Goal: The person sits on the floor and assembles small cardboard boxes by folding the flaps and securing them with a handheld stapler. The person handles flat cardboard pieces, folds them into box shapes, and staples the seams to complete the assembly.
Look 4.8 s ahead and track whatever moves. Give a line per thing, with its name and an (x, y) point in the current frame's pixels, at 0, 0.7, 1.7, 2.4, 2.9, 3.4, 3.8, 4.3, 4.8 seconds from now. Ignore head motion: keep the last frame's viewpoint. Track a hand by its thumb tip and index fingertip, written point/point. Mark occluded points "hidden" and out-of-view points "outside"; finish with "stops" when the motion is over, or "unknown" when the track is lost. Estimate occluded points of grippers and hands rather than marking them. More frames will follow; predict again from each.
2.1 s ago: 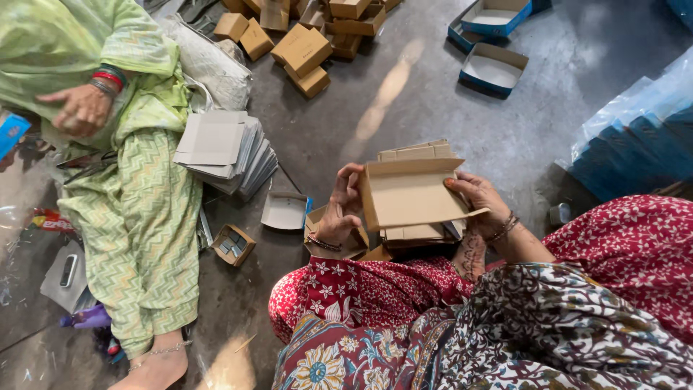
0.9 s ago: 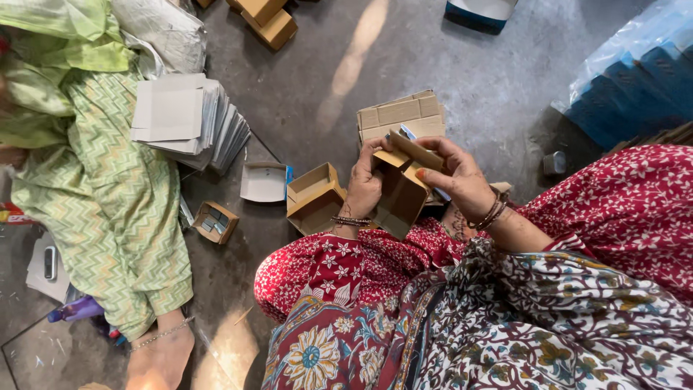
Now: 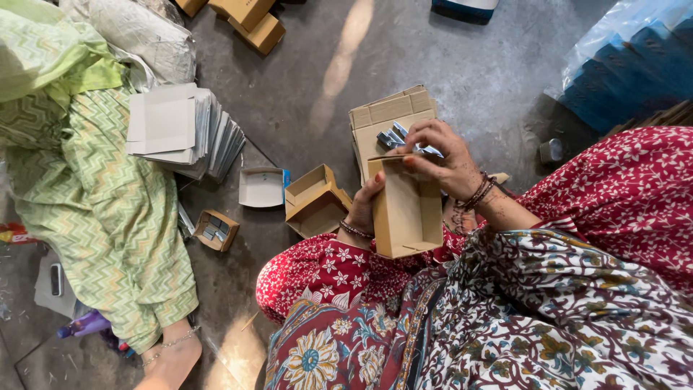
metal plier stapler: (403, 141) (423, 155) (411, 195) (407, 201) (401, 223) (403, 206) (437, 139) (434, 140) (417, 142)
small brown cardboard box: (406, 206) (335, 183) (343, 183) (354, 186) (347, 187) (337, 180) (324, 215) stops
small brown cardboard box: (392, 121) (392, 121) (392, 121) (392, 121) (392, 121) (392, 121) (392, 121) (398, 145) (318, 173)
left hand: (375, 173)/(404, 160) (327, 200)/(334, 152) (353, 215)/(350, 168) (366, 221)/(363, 178) (360, 215)/(357, 175) (359, 186)/(347, 161) (381, 168)/(368, 157) (391, 170)/(368, 144) (320, 151)/(313, 132)
right hand: (414, 157)/(413, 144) (429, 163)/(406, 164) (423, 224)/(405, 215) (412, 238)/(406, 235) (425, 267)/(401, 248) (410, 234)/(398, 212) (421, 170)/(437, 145) (422, 172)/(438, 143) (415, 168)/(433, 132)

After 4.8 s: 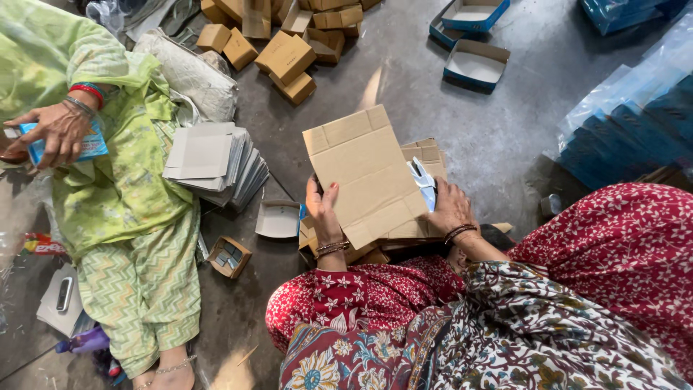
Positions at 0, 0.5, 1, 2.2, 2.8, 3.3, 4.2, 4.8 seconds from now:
metal plier stapler: (424, 184) (420, 177) (415, 168) (415, 168) (416, 185) (421, 199) (415, 218) (409, 239)
small brown cardboard box: (364, 175) (409, 211) (433, 219) (438, 235) (346, 196) (319, 200) (367, 195) (361, 198)
left hand: (336, 186)/(331, 169) (370, 192)/(361, 171) (394, 193)/(404, 185) (399, 211)/(419, 188) (323, 201)/(326, 165) (333, 213)/(331, 169) (387, 242)/(375, 199) (381, 242)/(375, 199)
right hand: (421, 209)/(438, 178) (441, 184)/(440, 155) (438, 203)/(429, 179) (434, 189)/(431, 180) (421, 212)/(432, 193) (452, 230)/(409, 221) (465, 210)/(424, 247) (438, 284)/(413, 268)

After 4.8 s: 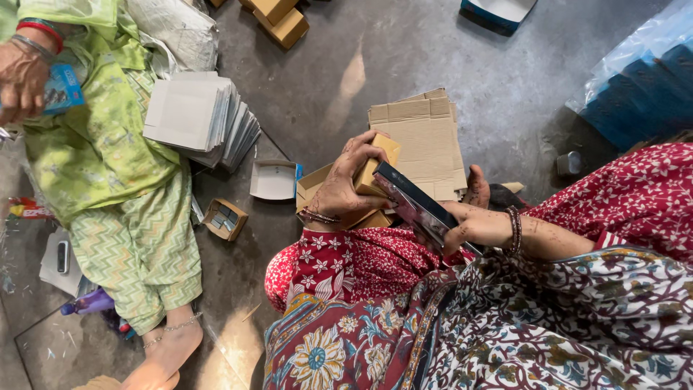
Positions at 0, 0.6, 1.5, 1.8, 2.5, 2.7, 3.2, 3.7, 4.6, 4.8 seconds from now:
metal plier stapler: (420, 207) (421, 209) (428, 141) stops
small brown cardboard box: (374, 171) (368, 171) (356, 122) (396, 130) (426, 187) (420, 175) (417, 193) (422, 209) (359, 178) (359, 174)
left hand: (387, 207)/(382, 161) (379, 202)/(376, 159) (338, 164)/(285, 97) (355, 176)/(323, 103) (401, 176)/(414, 148) (395, 166)/(407, 146) (398, 168)/(397, 137) (389, 165)/(436, 162) (335, 179)/(351, 136) (337, 177)/(350, 136)
right hand: (446, 250)/(419, 233) (448, 249)/(423, 227) (430, 169)/(437, 127) (453, 120)/(437, 122) (446, 142)/(432, 146) (459, 133)/(437, 131) (417, 173)/(432, 158) (428, 158)/(441, 150) (435, 166)/(451, 138) (434, 163)/(440, 139)

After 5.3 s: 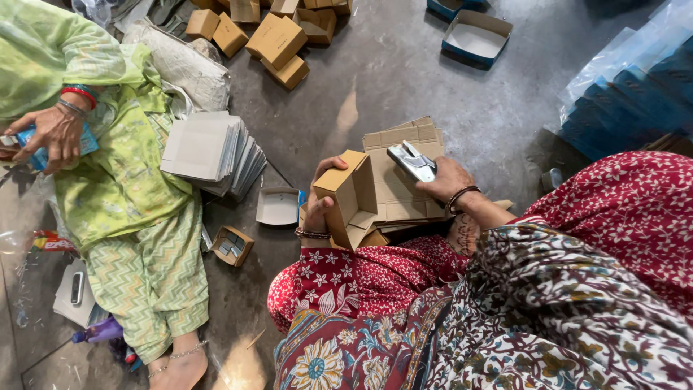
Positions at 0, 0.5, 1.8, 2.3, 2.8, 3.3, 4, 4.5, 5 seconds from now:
metal plier stapler: (414, 164) (426, 208) (404, 240) (426, 193) (432, 162) (440, 155) (432, 161) (433, 170) (443, 201)
small brown cardboard box: (346, 199) (344, 198) (361, 207) (347, 213) (367, 232) stops
small brown cardboard box: (403, 175) (403, 175) (403, 175) (403, 175) (403, 175) (406, 157) (392, 167) (384, 177) (376, 164)
left hand: (329, 200)/(341, 163) (334, 215)/(345, 178) (362, 229)/(371, 191) (364, 191)/(352, 177) (392, 200)/(384, 181) (363, 174)/(363, 167) (374, 174)/(353, 153) (356, 181)/(352, 172) (332, 169)/(331, 158)
right hand: (415, 184)/(430, 171) (446, 236)/(411, 229) (414, 286)/(409, 275) (423, 235)/(414, 211) (426, 195)/(446, 167) (432, 188)/(445, 164) (424, 194)/(428, 178) (425, 198)/(431, 180) (439, 167)/(436, 145)

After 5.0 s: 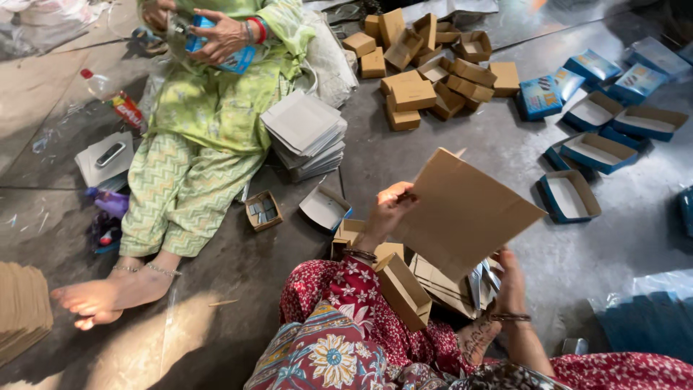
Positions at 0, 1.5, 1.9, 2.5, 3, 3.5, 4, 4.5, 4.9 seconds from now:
metal plier stapler: (482, 284) (488, 222) (488, 222) (470, 242) (496, 239) (465, 265) (457, 266) (467, 262) (449, 273)
small brown cardboard box: (466, 213) (502, 265) (497, 271) (467, 222) (457, 195) (463, 204) (463, 212) stops
left hand: (418, 199)/(422, 190) (462, 227)/(472, 214) (457, 238)/(481, 235) (429, 203)/(444, 186) (423, 229)/(430, 188) (432, 255)/(440, 210) (434, 264)/(444, 220) (436, 261)/(445, 218) (430, 254)/(442, 218)
right hand: (498, 253)/(501, 237) (474, 242)/(486, 238) (480, 239)/(489, 234) (461, 280)/(488, 247) (512, 270)/(470, 253) (480, 309)/(452, 280) (482, 287)/(444, 283) (458, 309)/(443, 289) (439, 318)/(434, 306)

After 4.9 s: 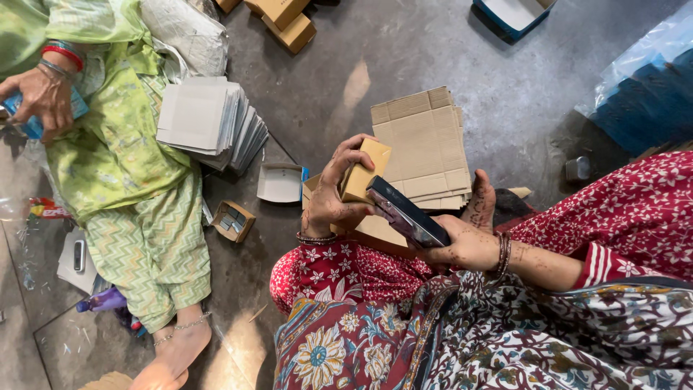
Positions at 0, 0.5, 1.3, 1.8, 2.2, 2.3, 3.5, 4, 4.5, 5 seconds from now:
metal plier stapler: (408, 214) (411, 168) (395, 150) (395, 150) (395, 150) (395, 150) (395, 150) (425, 147) (443, 196) (428, 196)
small brown cardboard box: (364, 177) (329, 157) (414, 179) (413, 194) (423, 187) (421, 187) (398, 192) (368, 180) (357, 174) (370, 178)
left hand: (375, 214)/(369, 165) (358, 188)/(324, 139) (390, 191)/(384, 145) (389, 185)/(406, 166) (403, 174)/(405, 149) (402, 177)/(406, 156) (367, 179)/(380, 143) (366, 200)/(361, 150) (374, 212)/(360, 159) (385, 221)/(377, 170)
right hand: (424, 256)/(416, 245) (422, 202)/(417, 166) (453, 158)/(449, 141) (446, 157)/(426, 150) (427, 175)/(426, 144) (424, 179)/(425, 147) (465, 122)/(473, 101) (435, 177)/(449, 145) (466, 228)/(430, 206) (446, 230)/(422, 217)

